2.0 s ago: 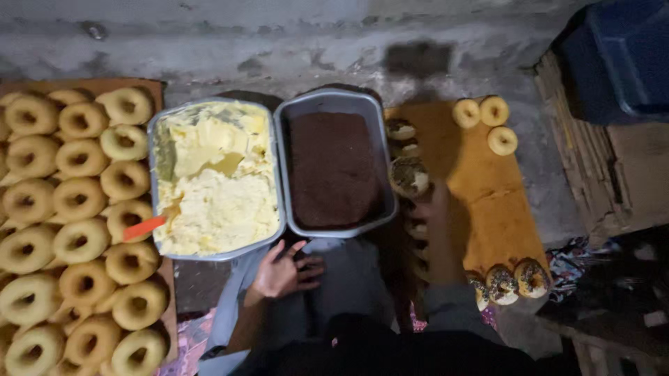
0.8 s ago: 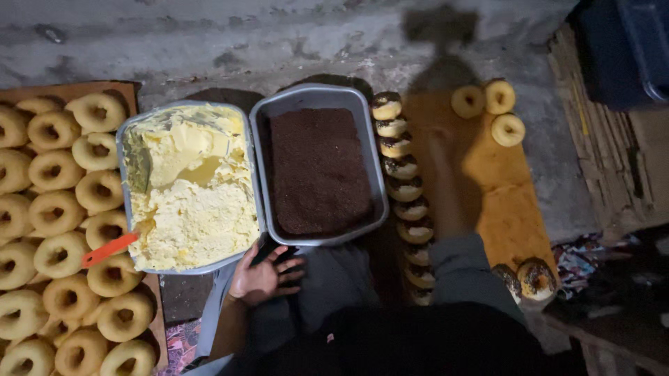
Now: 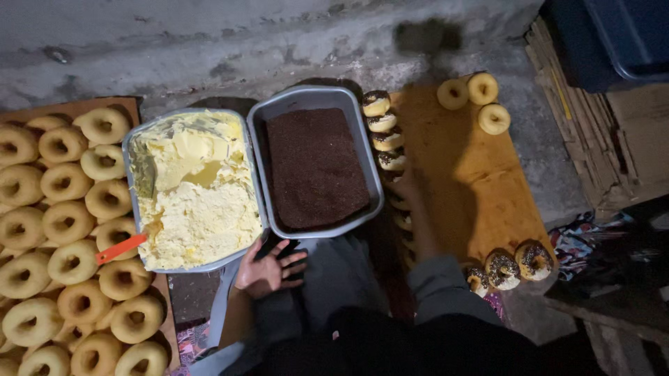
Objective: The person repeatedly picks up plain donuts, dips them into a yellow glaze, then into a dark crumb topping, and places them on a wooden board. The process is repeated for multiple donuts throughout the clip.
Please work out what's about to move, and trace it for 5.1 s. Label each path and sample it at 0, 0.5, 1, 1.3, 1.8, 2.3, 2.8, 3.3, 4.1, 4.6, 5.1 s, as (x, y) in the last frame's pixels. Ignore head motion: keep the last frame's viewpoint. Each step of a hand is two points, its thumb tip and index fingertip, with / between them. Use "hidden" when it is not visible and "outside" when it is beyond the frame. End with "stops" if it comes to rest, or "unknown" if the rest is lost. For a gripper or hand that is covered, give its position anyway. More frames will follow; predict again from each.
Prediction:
golden ring donut: (453, 94) (453, 94) (453, 94) (453, 94) (453, 94) (453, 94) (453, 94) (453, 94) (453, 94) (448, 107) (460, 203)
golden ring donut: (482, 89) (482, 89) (482, 89) (482, 89) (482, 89) (482, 89) (482, 89) (482, 89) (482, 89) (472, 92) (439, 161)
left hand: (258, 241)/(289, 244) (257, 242)/(287, 246) (258, 242)/(289, 247) (257, 239)/(288, 244) (256, 241)/(289, 245) (256, 242)/(290, 245) (255, 242)/(289, 244) (251, 241)/(286, 245) (245, 250)/(278, 251) (249, 251)/(280, 251) (254, 247)/(281, 245)
right hand: (380, 180)/(407, 153) (384, 169)/(401, 146) (379, 153)/(395, 125) (377, 148)/(393, 116) (373, 137)/(395, 104) (375, 137)/(400, 105) (364, 116)/(390, 84) (374, 113)/(402, 85) (467, 87)/(492, 85) (456, 103)/(472, 94) (457, 192)/(466, 180)

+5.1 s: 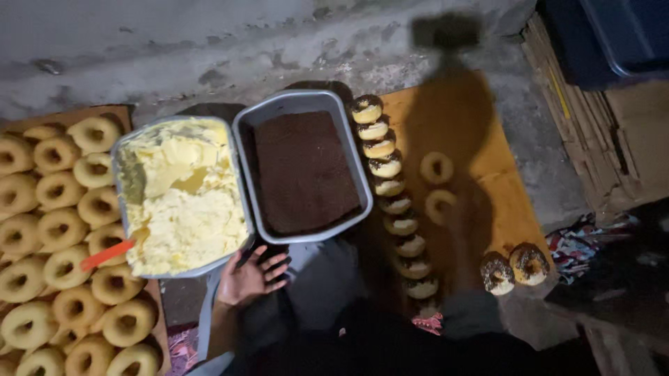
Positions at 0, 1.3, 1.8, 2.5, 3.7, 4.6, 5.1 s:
golden ring donut: (441, 206) (157, 299) (150, 301) (161, 307) (205, 279) (248, 279) (245, 279)
golden ring donut: hidden (144, 246) (138, 267) (162, 300) (217, 278) (395, 219) (454, 262)
left hand: (237, 251)/(264, 249) (134, 297)/(160, 275) (132, 306)/(152, 283) (138, 306)/(164, 282) (186, 274)/(208, 254) (222, 277)/(243, 265) (217, 278)/(241, 263)
right hand: (444, 195)/(454, 182) (166, 250)/(151, 239) (170, 276)/(151, 267) (189, 308)/(166, 300) (246, 290)/(224, 272) (428, 218)/(413, 215) (457, 258)/(464, 251)

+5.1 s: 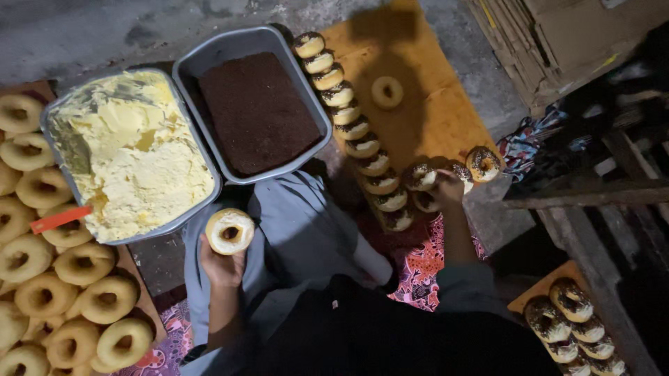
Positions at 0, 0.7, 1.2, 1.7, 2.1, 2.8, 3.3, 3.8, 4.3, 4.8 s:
golden ring donut: (229, 231) (277, 199) (272, 136) (401, 146) (418, 156) (413, 165) (405, 166) stops
golden ring donut: (387, 92) (387, 92) (387, 92) (387, 92) (387, 92) (387, 92) (387, 92) (389, 106) (260, 215) (217, 196)
left hand: (200, 234)/(221, 218) (243, 215)/(261, 213) (212, 231)/(226, 220) (205, 230)/(222, 217) (204, 229)/(222, 217) (205, 225)/(224, 213) (200, 226)/(221, 212) (207, 227)/(224, 215) (250, 224)/(234, 215) (110, 346)/outside
right hand: (423, 174)/(429, 166) (284, 178)/(271, 177) (274, 150)/(265, 138) (418, 149)/(411, 140) (422, 161)/(432, 145) (405, 176)/(423, 142) (407, 171)/(420, 139) (376, 115)/(387, 88) (279, 227)/(274, 195) (211, 189)/(201, 189)

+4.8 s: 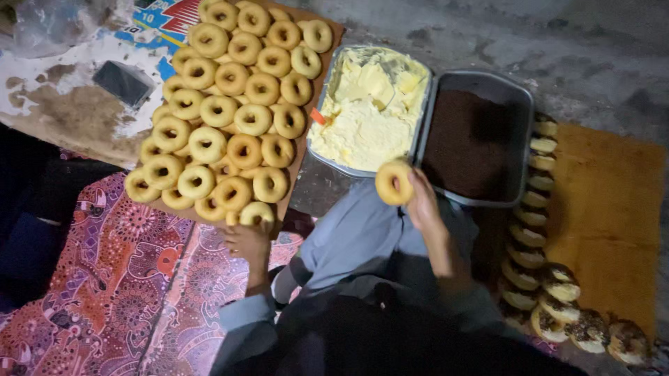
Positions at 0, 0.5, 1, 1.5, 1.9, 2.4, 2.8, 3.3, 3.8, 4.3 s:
golden ring donut: (395, 182) (331, 160) (331, 172) (368, 192) (416, 175) (407, 196) (462, 166) (506, 205) (590, 265) (570, 269)
pale yellow ring donut: (256, 217) (312, 197) (320, 191) (337, 194) (375, 205) (384, 209) (387, 217) (384, 215) (386, 211) (406, 224)
left hand: (261, 219)/(223, 223) (284, 186)/(303, 181) (297, 178)/(320, 172) (313, 182)/(340, 179) (356, 188)/(379, 190) (377, 183)/(399, 184) (373, 197)/(392, 200) (371, 201)/(385, 201) (374, 194)/(395, 196) (400, 209)/(418, 213)
right hand: (414, 176)/(405, 170) (331, 185)/(328, 165) (334, 193)/(329, 177) (368, 214)/(359, 195) (402, 190)/(411, 170) (401, 230)/(407, 198) (458, 169)/(463, 155) (538, 211)/(530, 203) (614, 275)/(617, 265) (562, 244)/(569, 240)

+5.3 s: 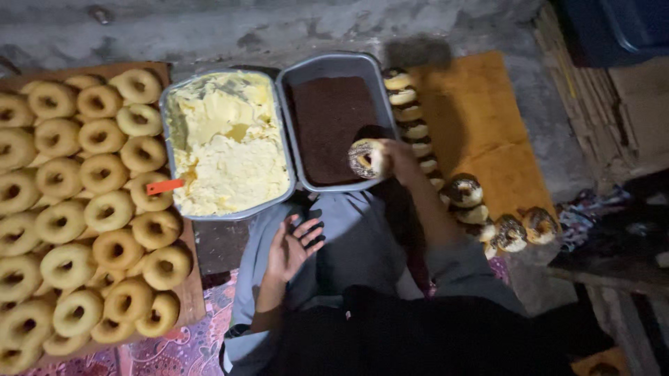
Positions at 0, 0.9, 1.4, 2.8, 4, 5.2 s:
pale yellow ring donut: (368, 159) (456, 172) (462, 170) (452, 173) stops
orange-brown ring donut: (128, 300) (128, 300) (128, 300) (128, 300) (236, 181) (246, 221)
golden ring donut: (166, 267) (166, 267) (166, 267) (166, 267) (231, 241) (241, 229)
small golden-brown ring donut: (157, 314) (157, 314) (157, 314) (161, 298) (195, 242) (195, 242)
left hand: (281, 224)/(296, 217) (281, 219)/(297, 213) (282, 223)/(297, 214) (147, 300)/(113, 310) (187, 249)/(208, 233) (217, 242)/(229, 219)
right hand: (384, 149)/(376, 142) (471, 170)/(477, 174) (451, 175)/(478, 154) (409, 202)/(422, 194) (231, 204)/(219, 189) (249, 262)/(238, 235)

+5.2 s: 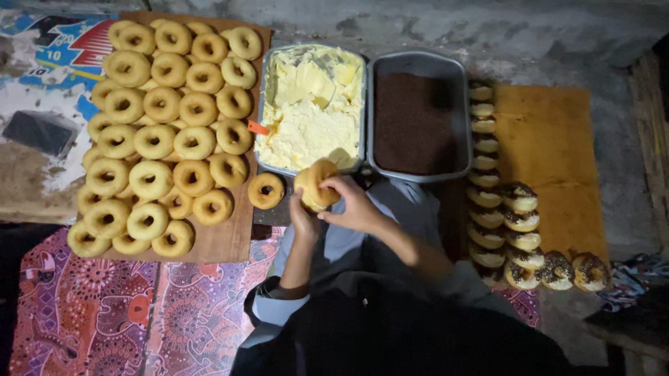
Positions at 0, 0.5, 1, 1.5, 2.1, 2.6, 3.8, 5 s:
orange-brown ring donut: (324, 181) (354, 182) (370, 190) (390, 159) (438, 160) (542, 179) (516, 174) hidden
golden ring donut: (309, 191) (330, 196) (334, 191) (330, 201) (335, 213) (334, 210) (407, 159) (513, 173)
small golden-brown ring donut: (266, 190) (266, 190) (266, 190) (266, 190) (266, 190) (266, 190) (266, 190) (238, 206)
left hand: (297, 190)/(310, 175) (316, 190)/(332, 179) (317, 191)/(336, 178) (310, 193)/(329, 185) (317, 202)/(335, 196) (322, 197)/(341, 191) (256, 196)/(254, 202) (236, 197)/(216, 206)
right hand: (325, 213)/(325, 185) (349, 208)/(349, 186) (367, 216)/(361, 196) (393, 173)/(392, 148) (452, 165)/(446, 153) (561, 186)/(562, 183) (406, 159)/(408, 146) (533, 163)/(537, 165)

